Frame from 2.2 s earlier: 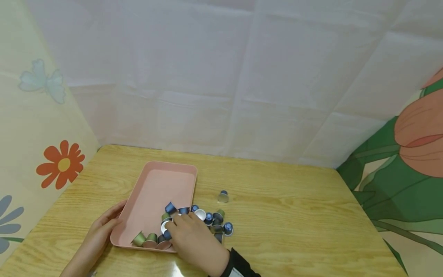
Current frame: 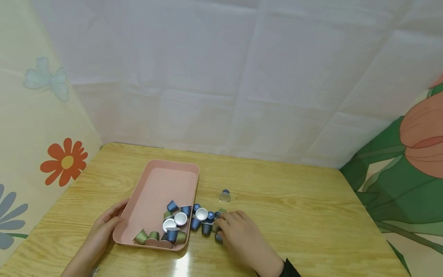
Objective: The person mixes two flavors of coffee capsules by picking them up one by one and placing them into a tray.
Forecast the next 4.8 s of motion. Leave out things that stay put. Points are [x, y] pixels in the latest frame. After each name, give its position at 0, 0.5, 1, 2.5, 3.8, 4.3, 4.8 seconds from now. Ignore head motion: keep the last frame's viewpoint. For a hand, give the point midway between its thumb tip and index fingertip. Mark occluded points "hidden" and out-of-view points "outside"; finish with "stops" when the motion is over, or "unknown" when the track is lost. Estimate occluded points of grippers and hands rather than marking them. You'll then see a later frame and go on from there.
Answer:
blue coffee capsule: [229, 226] [228, 226] [228, 227] [229, 227] [192, 213] [181, 212] [173, 213]
right hand: [226, 229] [236, 225] [236, 228] [240, 224] [199, 211] [189, 211] [182, 211]

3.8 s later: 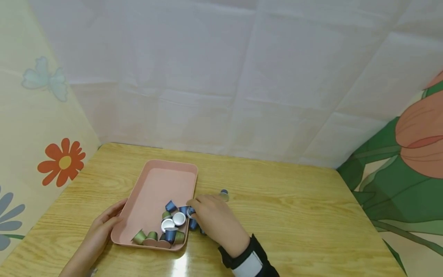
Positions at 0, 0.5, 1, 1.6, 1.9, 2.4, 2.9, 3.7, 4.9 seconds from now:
blue coffee capsule: [190, 212] [179, 212] [172, 212] [172, 213] [176, 213] stops
right hand: [198, 211] [188, 211] [181, 211] [180, 211] [186, 215] [197, 228] [208, 227] [224, 225] [223, 226]

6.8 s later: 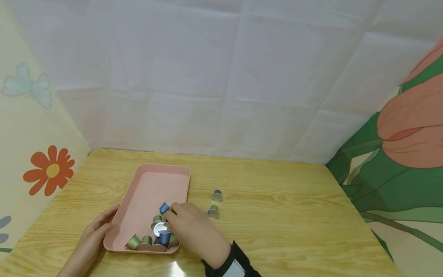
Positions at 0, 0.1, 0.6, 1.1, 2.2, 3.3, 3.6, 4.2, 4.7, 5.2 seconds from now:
dark gray coffee capsule: [214, 239] [214, 239] [214, 239] [214, 239] hidden [212, 241] [211, 241] [211, 237] [209, 233] [197, 229]
right hand: [175, 222] [173, 224] [169, 226] [169, 225] [178, 233] [220, 245] [221, 242] [221, 239] [217, 236] [202, 226]

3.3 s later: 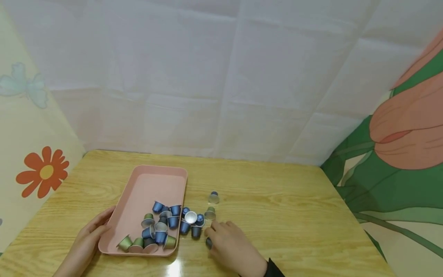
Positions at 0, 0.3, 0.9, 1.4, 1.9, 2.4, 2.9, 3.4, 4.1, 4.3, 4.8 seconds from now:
dark gray coffee capsule: [209, 242] [208, 242] [208, 239] [206, 235] [194, 230] [180, 223] [165, 230] [164, 233] [171, 231] stops
right hand: [216, 246] [218, 244] [218, 241] [213, 237] [199, 227] [186, 218] [171, 228] [170, 230] [183, 219] [190, 215] [205, 211]

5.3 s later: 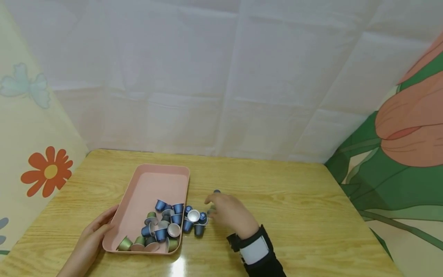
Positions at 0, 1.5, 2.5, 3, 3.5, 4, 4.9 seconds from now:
olive green coffee capsule: [211, 212] [211, 211] [207, 208] [190, 214] [172, 227] [161, 239] [160, 245]
right hand: [216, 210] [218, 212] [213, 206] [198, 213] [180, 226] [168, 238] [168, 238]

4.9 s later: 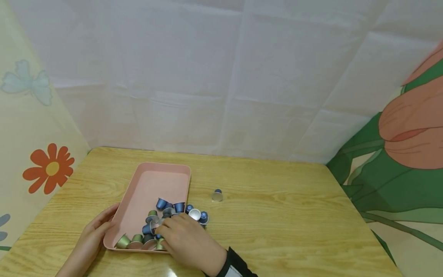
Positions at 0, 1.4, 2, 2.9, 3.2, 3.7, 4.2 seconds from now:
dark gray coffee capsule: [199, 230] [199, 230] [200, 230] [201, 230] [197, 221] [180, 212] [163, 210]
right hand: [169, 237] [204, 229] [207, 230] [208, 229] [205, 222] [187, 214] [172, 213]

